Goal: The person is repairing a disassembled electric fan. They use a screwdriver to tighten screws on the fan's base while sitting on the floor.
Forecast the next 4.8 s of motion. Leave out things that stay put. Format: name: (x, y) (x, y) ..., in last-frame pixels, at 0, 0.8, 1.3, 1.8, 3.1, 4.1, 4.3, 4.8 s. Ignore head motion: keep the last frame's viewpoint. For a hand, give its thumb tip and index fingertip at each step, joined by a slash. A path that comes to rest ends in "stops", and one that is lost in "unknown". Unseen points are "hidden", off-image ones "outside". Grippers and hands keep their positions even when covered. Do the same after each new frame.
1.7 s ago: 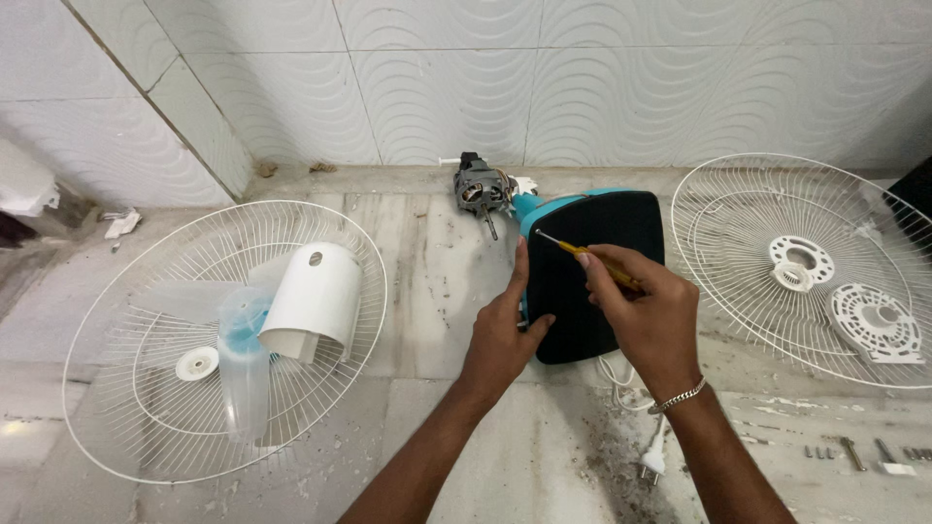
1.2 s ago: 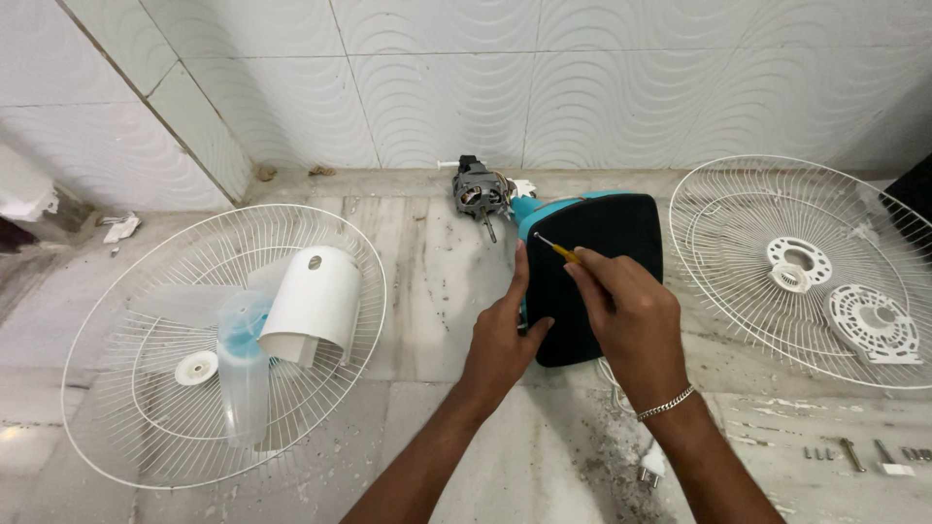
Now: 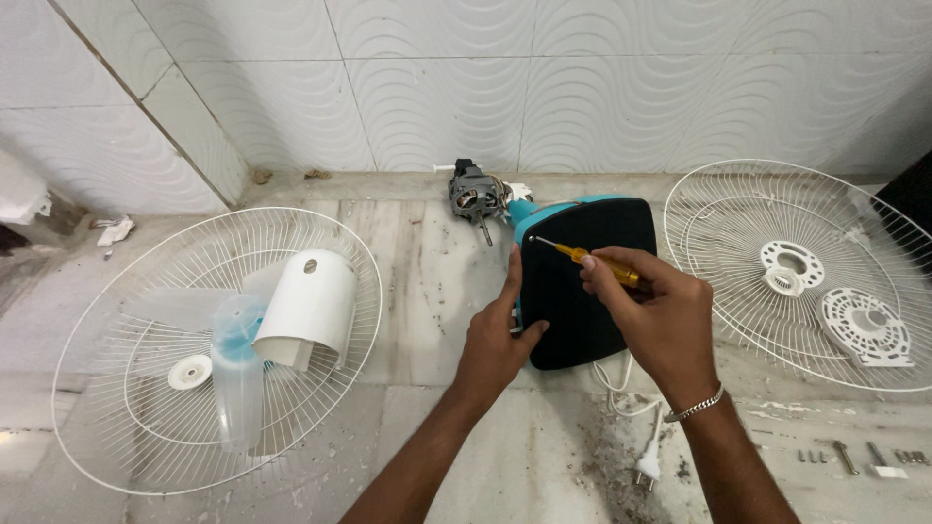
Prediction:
yellow-handled screwdriver: (584, 259) (583, 262) (581, 262) (568, 267) (583, 261) (564, 257) (567, 259) (599, 256)
right hand: (591, 267)/(595, 252) (585, 270)/(591, 253) (584, 273)/(590, 255) (565, 285)/(574, 258) (586, 268)/(592, 254) (601, 277)/(572, 252) (604, 272)/(574, 255) (599, 265)/(607, 245)

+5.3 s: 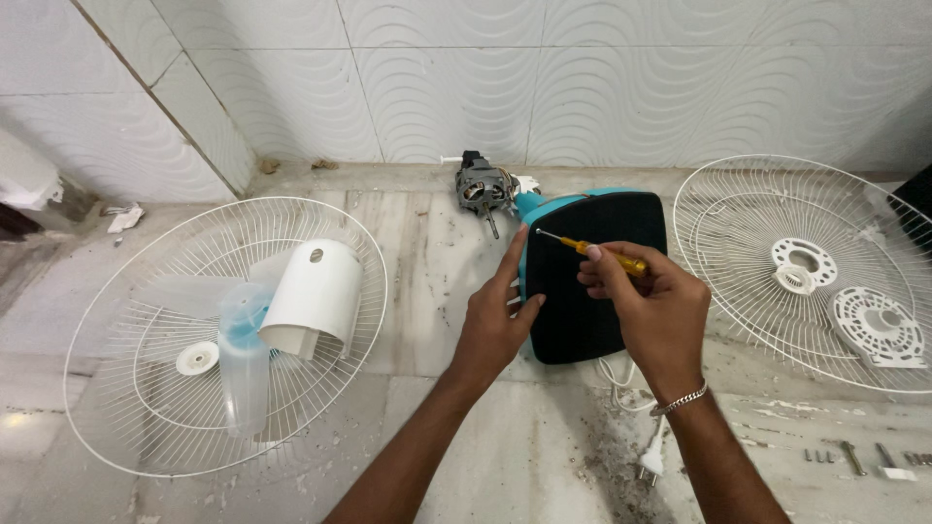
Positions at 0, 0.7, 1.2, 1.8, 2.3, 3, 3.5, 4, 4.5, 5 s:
yellow-handled screwdriver: (590, 250) (590, 251) (582, 255) (605, 245) (591, 254) (587, 251) (590, 250) (590, 252) (589, 252) (574, 260)
right hand: (597, 254)/(598, 244) (600, 251)/(598, 246) (580, 265)/(586, 244) (607, 260)/(615, 235) (599, 257)/(596, 242) (601, 250)/(593, 250) (605, 246)/(596, 248) (605, 249)/(598, 251) (604, 247)/(595, 249) (572, 276)/(577, 254)

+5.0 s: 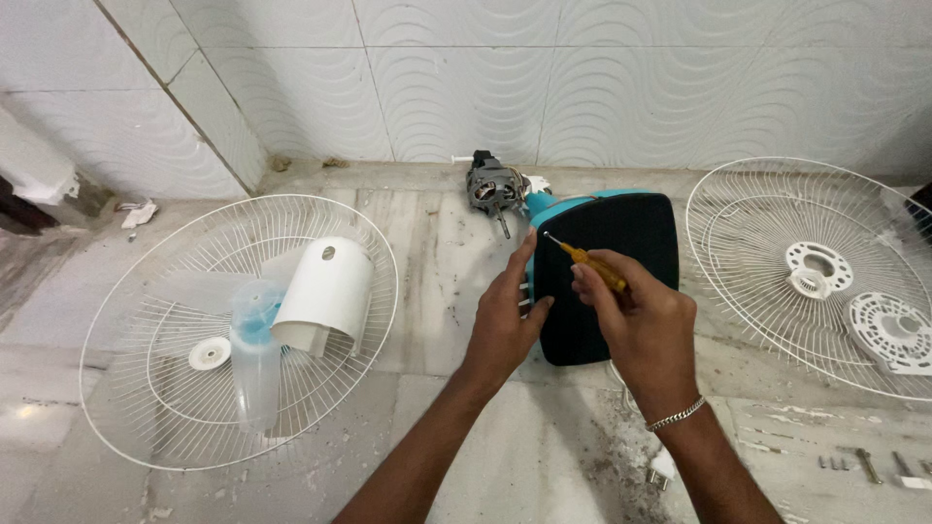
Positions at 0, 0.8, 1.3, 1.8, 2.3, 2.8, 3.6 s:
yellow-handled screwdriver: (585, 261) (606, 250) (593, 256) (584, 263) (606, 247) (591, 257) (572, 265)
right hand: (583, 276)/(588, 254) (613, 251)/(612, 246) (600, 256)/(598, 253) (576, 279)/(588, 255) (606, 261)/(613, 233) (597, 257)/(597, 253) (573, 286)/(578, 261)

